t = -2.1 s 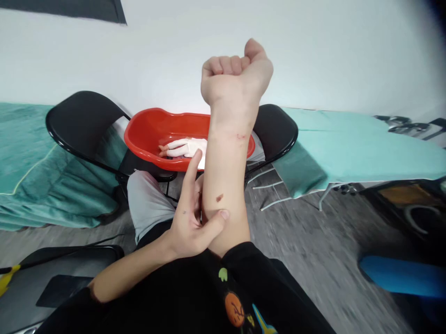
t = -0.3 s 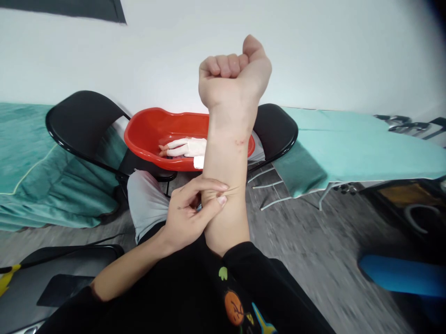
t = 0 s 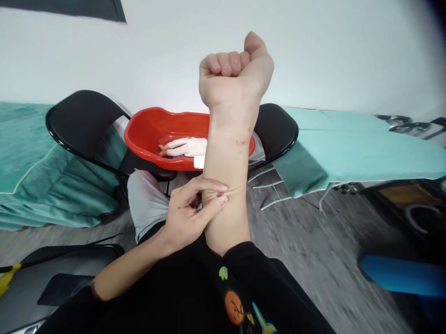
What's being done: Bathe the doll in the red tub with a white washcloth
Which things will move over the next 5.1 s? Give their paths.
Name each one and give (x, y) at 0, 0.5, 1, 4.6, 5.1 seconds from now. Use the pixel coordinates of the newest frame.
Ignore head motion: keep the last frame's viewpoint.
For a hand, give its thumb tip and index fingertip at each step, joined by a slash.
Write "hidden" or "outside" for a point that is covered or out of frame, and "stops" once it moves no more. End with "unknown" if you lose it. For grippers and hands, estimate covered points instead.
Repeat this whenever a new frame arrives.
left hand: (225, 199)/(227, 190) (230, 205)/(228, 179) (201, 194)/(185, 137) unknown
right hand: (245, 33)/(247, 71) (243, 40)/(244, 76) (253, 56)/(248, 86) unknown

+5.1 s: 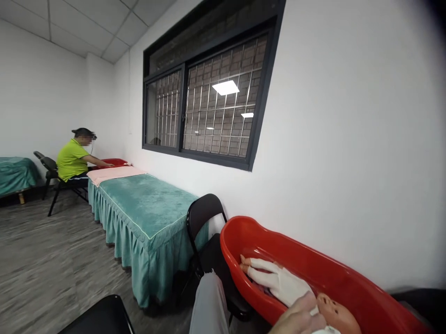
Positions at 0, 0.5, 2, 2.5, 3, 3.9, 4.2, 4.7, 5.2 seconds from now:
white washcloth: (328, 331) (328, 331) outside (342, 309) (348, 313) (345, 314) (342, 310) (348, 317) (348, 310)
baby doll with white body: (291, 287) (291, 287) (291, 287) (291, 287) (291, 287) (284, 296) stops

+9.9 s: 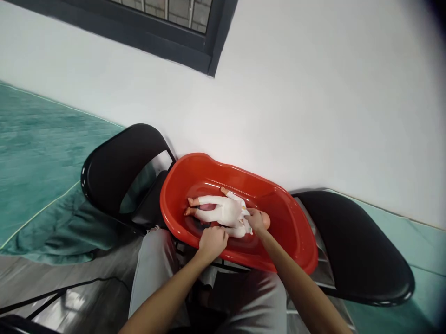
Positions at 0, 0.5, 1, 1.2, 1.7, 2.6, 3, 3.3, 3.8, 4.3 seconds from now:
white washcloth: hidden hidden (252, 190) (234, 195) (213, 190) (265, 253) (267, 253) (271, 255) stops
left hand: (225, 231)/(223, 235) (223, 227)/(221, 230) (224, 229)/(223, 235) (224, 230)/(223, 234) (224, 231)/(223, 234) (224, 237)/(223, 242) (223, 240)/(223, 241) (224, 242)/(224, 237) (223, 236)/(234, 219) (227, 222)/(233, 218)

